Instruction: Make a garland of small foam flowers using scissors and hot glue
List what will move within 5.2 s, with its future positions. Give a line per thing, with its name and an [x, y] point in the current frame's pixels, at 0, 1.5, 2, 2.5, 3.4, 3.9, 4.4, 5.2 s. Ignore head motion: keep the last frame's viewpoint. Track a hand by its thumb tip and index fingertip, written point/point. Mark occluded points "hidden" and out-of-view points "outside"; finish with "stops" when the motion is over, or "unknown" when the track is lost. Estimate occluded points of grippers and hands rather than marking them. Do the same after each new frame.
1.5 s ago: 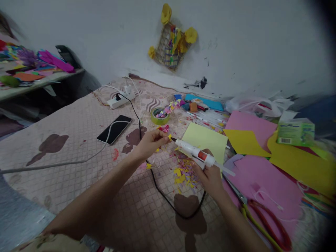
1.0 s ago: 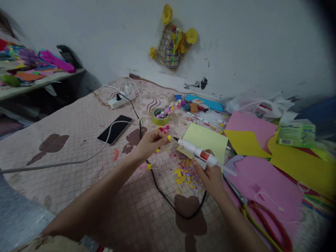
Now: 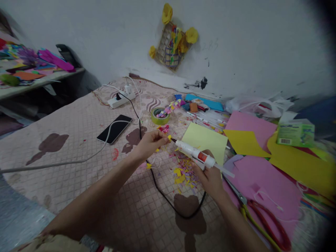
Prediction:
white hot glue gun: [199, 155] [203, 146] stops
white string with small foam flowers: [151, 165] [151, 165] [151, 165] [153, 164] [156, 161] stops
left hand: [170, 139]/[168, 141] [148, 162]/[150, 165] [147, 160]/[148, 163] [148, 158]/[148, 161] [152, 160]/[154, 162] [151, 161]/[153, 162] [153, 160]/[153, 164] [153, 161]/[152, 165]
right hand: [193, 162]/[195, 164] [213, 162]/[213, 164] [164, 161]/[161, 160] [166, 161]/[163, 160] [168, 161]/[162, 160] [167, 162]/[161, 158] [165, 170]/[157, 167] [164, 169]/[156, 165]

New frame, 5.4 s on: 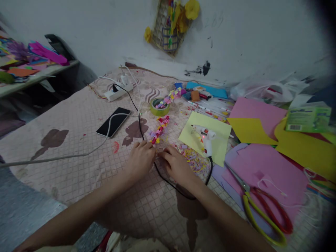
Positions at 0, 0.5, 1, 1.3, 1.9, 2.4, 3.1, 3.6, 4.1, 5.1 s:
left hand: [155, 153]/[153, 157] [152, 154]/[156, 155] [151, 153]/[156, 154] [145, 152]/[147, 151] [145, 158]/[145, 159] [146, 157]/[146, 158] [153, 150]/[154, 153] [152, 150]/[154, 153] [152, 149]/[153, 152] [149, 149]/[151, 150]
right hand: [165, 160]/[157, 157] [165, 160]/[158, 159] [166, 159]/[159, 156] [167, 153]/[162, 151] [165, 148]/[163, 147] [166, 150]/[163, 149] [166, 149]/[163, 148] [166, 149]/[163, 149] [165, 147]/[162, 148] [163, 150]/[159, 150]

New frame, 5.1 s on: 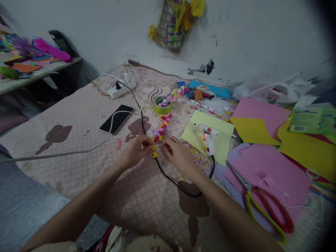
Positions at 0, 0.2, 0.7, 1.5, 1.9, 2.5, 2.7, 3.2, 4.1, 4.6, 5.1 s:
left hand: [152, 147]/[154, 147] [152, 146]/[153, 147] [153, 149]/[153, 150] [155, 149]/[154, 150] [157, 149]/[155, 150] [158, 148]/[157, 148] [160, 149]/[159, 146] [162, 149]/[161, 146] [162, 148]/[159, 145] [161, 146]/[157, 146] [160, 144]/[155, 144]
right hand: [166, 148]/[162, 147] [164, 147]/[160, 147] [160, 149]/[155, 149] [159, 148]/[159, 149] [157, 149]/[159, 149] [159, 148]/[161, 149] [160, 148]/[161, 148] [161, 147]/[163, 148] [163, 146]/[162, 145] [163, 146]/[162, 146] [161, 149]/[161, 144]

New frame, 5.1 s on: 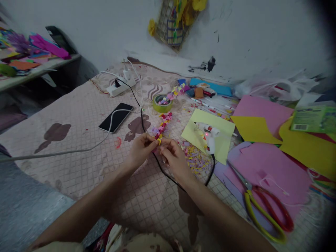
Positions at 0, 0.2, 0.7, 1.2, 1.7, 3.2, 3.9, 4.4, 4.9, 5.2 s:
white hot glue gun: [209, 133] [209, 133] [209, 133] [209, 133] [209, 133] [214, 142] [196, 157] [196, 157] [205, 148] [215, 137]
white string with small foam flowers: [160, 144] [159, 144] [160, 144] [164, 152] [168, 158] [165, 148] stops
small yellow foam flower: [160, 141] [159, 141] [157, 139] [161, 147] [165, 152] [164, 144] stops
left hand: [160, 142]/[155, 143] [159, 141]/[155, 142] [159, 141]/[156, 142] [163, 148]/[162, 148] [168, 153]/[168, 156] [166, 144]/[162, 147] stops
right hand: [161, 148]/[160, 143] [161, 149]/[160, 142] [167, 144]/[166, 138] [166, 147]/[163, 143] [169, 154]/[168, 150] [203, 149]/[202, 151] [191, 163]/[193, 165] [191, 164]/[189, 163] [198, 155]/[197, 158] [208, 146]/[214, 143]

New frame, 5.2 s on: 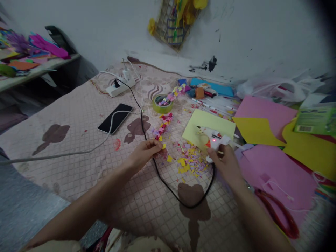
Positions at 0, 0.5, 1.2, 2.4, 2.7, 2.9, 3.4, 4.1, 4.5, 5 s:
white string with small foam flowers: [166, 150] [166, 151] [169, 143] [175, 146] stops
small yellow foam flower: [164, 146] [164, 148] [167, 140] [175, 142] [175, 143] stops
left hand: [166, 145]/[162, 149] [166, 147]/[162, 149] [167, 140]/[166, 143] [175, 141]/[173, 146] [176, 142]/[173, 147] [176, 142]/[174, 148] [178, 145]/[175, 148] [177, 147]/[174, 148] [178, 149]/[175, 150] [176, 147]/[174, 149]
right hand: [210, 148]/[215, 145] [179, 154]/[171, 149] [181, 147]/[181, 149] [178, 141]/[177, 138] [179, 141]/[177, 138] [179, 141]/[178, 140] [180, 142]/[177, 140] [181, 142]/[179, 140] [181, 142]/[179, 140] [183, 137]/[180, 135]

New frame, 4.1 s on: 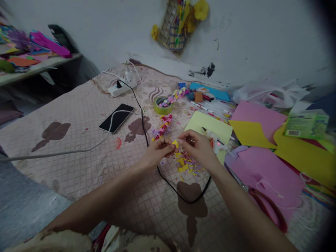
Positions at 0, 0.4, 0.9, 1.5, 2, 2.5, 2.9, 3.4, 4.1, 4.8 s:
white string with small foam flowers: [176, 146] [176, 147] [176, 147] [172, 148] [172, 149] [172, 150] [171, 149] [169, 148] [167, 147] [157, 156]
small yellow foam flower: [175, 143] [176, 145] [175, 145] [172, 145] [172, 147] [172, 148] [171, 148] [170, 147] [168, 147] [161, 151]
left hand: [178, 146]/[174, 147] [179, 148]/[175, 149] [176, 146]/[174, 148] [172, 145]/[170, 148] [172, 147]/[170, 150] [174, 151]/[170, 151] [174, 153]/[171, 151] [170, 148]/[169, 151] [164, 149]/[165, 141] [146, 160]/[147, 153]
right hand: [181, 141]/[179, 140] [182, 141]/[179, 139] [184, 137]/[180, 135] [177, 145]/[174, 143] [175, 145]/[176, 146] [174, 146]/[175, 146] [175, 145]/[176, 146] [177, 144]/[176, 144] [177, 139]/[171, 143] [168, 145]/[163, 147]

